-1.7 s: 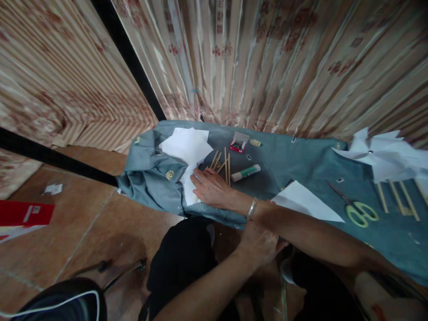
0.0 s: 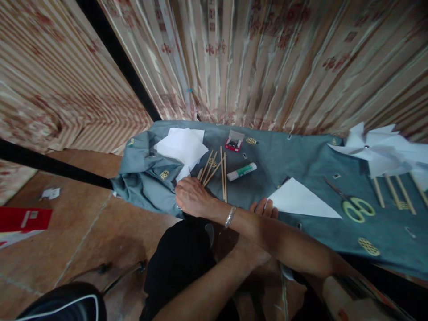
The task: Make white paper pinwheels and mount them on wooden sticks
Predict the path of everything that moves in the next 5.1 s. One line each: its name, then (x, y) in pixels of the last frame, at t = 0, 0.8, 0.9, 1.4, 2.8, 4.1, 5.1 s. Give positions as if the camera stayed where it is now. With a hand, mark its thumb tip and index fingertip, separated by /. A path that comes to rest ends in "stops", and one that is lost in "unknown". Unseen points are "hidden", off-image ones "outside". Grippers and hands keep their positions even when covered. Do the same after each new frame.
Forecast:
creased white paper square: (300, 199) (300, 199) (300, 199) (300, 199) (330, 213) (295, 193) (320, 156)
green-handled scissors: (347, 200) (347, 200) (347, 200) (347, 200) (347, 200) (340, 194) (334, 196)
left hand: (278, 234)/(277, 211) (282, 232)/(279, 214) (284, 236)/(278, 211) (268, 233)/(271, 209) (308, 210)/(295, 209) (278, 199)/(266, 198) (298, 158)/(286, 158)
right hand: (176, 198)/(177, 197) (251, 206)/(241, 199) (280, 210)/(269, 196) (303, 226)/(316, 205) (357, 217)/(348, 215) (360, 201)/(349, 190) (346, 204)/(344, 197)

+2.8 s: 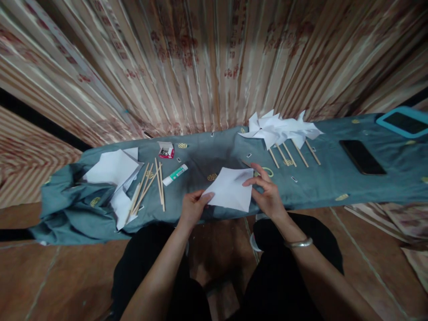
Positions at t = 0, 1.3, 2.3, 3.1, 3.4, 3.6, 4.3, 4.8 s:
creased white paper square: (231, 189) (200, 183) (207, 150) (192, 150) (190, 143) (194, 141) (208, 140) (208, 141)
green-handled scissors: (265, 170) (256, 171) (254, 174) (237, 175) (232, 179) (229, 180) (236, 184) (235, 184)
left hand: (215, 193)/(214, 194) (186, 193)/(187, 194) (192, 157)/(191, 158) (179, 159)/(180, 159) (178, 154)/(178, 155) (182, 151)/(181, 151) (196, 150)/(194, 150) (195, 151)/(193, 152)
right hand: (248, 185)/(244, 186) (260, 172)/(257, 167) (256, 177)/(256, 172) (233, 178)/(227, 177) (232, 183)/(219, 179) (230, 186)/(217, 181) (235, 188)/(225, 185) (234, 189)/(224, 186)

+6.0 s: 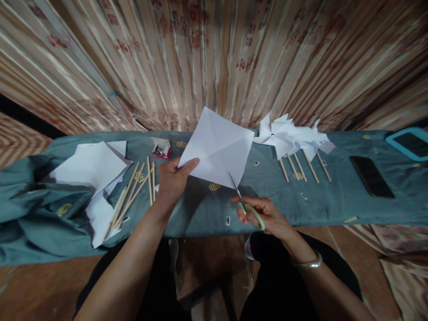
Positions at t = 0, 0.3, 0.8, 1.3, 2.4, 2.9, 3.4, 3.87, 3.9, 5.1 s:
creased white paper square: (218, 148) (217, 148) (219, 150) (220, 152) (226, 158) (226, 158) (223, 154) (227, 160) (227, 160) (214, 150)
left hand: (200, 159)/(197, 159) (199, 159)/(197, 159) (201, 161)/(198, 160) (202, 163)/(199, 161) (208, 167)/(207, 166) (209, 168)/(207, 166) (207, 164)/(204, 164) (210, 169)/(208, 169) (210, 169)/(208, 169) (198, 161)/(196, 161)
right hand: (242, 216)/(230, 203) (239, 216)/(229, 203) (238, 216)/(229, 202) (236, 214)/(229, 201) (236, 210)/(229, 197) (235, 212)/(230, 197) (236, 212)/(231, 201) (234, 212)/(231, 201) (234, 212)/(231, 202) (242, 219)/(234, 208)

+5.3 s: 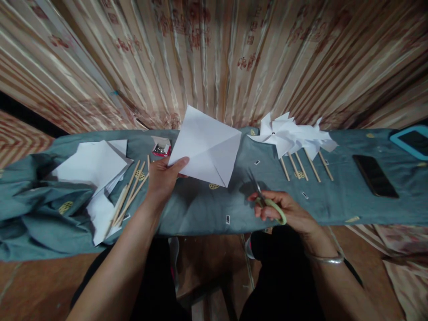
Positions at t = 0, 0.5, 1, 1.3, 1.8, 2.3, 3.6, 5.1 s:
creased white paper square: (206, 147) (225, 194) (218, 171) (202, 172) (189, 167) (183, 155) (194, 160) (198, 163)
green-handled scissors: (261, 196) (261, 179) (253, 172) (235, 176) (228, 192) (215, 213) (216, 212) (217, 210)
left hand: (191, 158)/(188, 157) (210, 190)/(207, 188) (192, 188)/(204, 170) (209, 194)/(204, 174) (193, 182)/(188, 174) (188, 172)/(185, 165) (196, 177)/(191, 167) (199, 181)/(196, 174)
right hand: (258, 208)/(250, 199) (249, 191)/(252, 174) (235, 181)/(242, 172) (218, 183)/(228, 174) (212, 199)/(216, 191) (207, 232)/(207, 223) (206, 229)/(207, 220) (206, 227)/(208, 216)

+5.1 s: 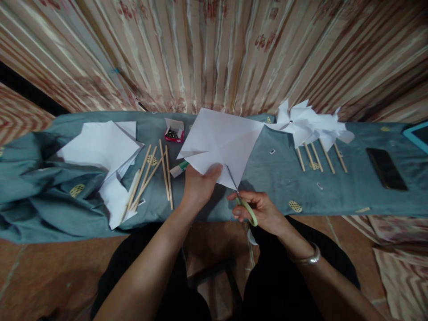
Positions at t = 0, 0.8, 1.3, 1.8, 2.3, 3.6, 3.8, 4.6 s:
creased white paper square: (220, 147) (224, 149) (227, 151) (227, 152) (230, 153) (230, 151) (229, 151) (222, 154)
green-handled scissors: (239, 196) (241, 195) (242, 196) (243, 195) (243, 195) (243, 194) (243, 195) (274, 186)
left hand: (220, 165)/(216, 159) (224, 169)/(218, 163) (226, 171)/(221, 166) (227, 172)/(223, 168) (229, 173)/(225, 168) (229, 172)/(226, 170) (229, 172)/(225, 169) (220, 171)/(214, 163)
right hand: (231, 212)/(228, 202) (231, 210)/(229, 200) (230, 211)/(230, 202) (230, 210)/(228, 199) (231, 210)/(232, 202) (230, 208)/(231, 201) (230, 208)/(232, 201) (263, 195)/(260, 188)

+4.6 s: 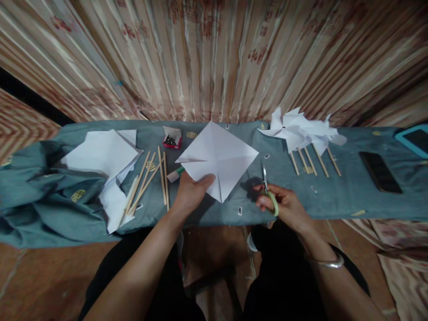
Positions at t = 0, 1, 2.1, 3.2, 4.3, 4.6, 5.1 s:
creased white paper square: (217, 160) (246, 160) (210, 139) (218, 146) stops
green-handled scissors: (266, 190) (281, 164) (244, 194) stops
left hand: (215, 176)/(209, 168) (231, 173)/(234, 172) (216, 150)/(206, 142) (221, 155)/(210, 145) stops
right hand: (256, 198)/(254, 192) (263, 165)/(265, 163) (245, 202)/(231, 202) (241, 203)/(231, 204) (242, 204)/(233, 204) (242, 205)/(233, 203) (238, 208)/(231, 203)

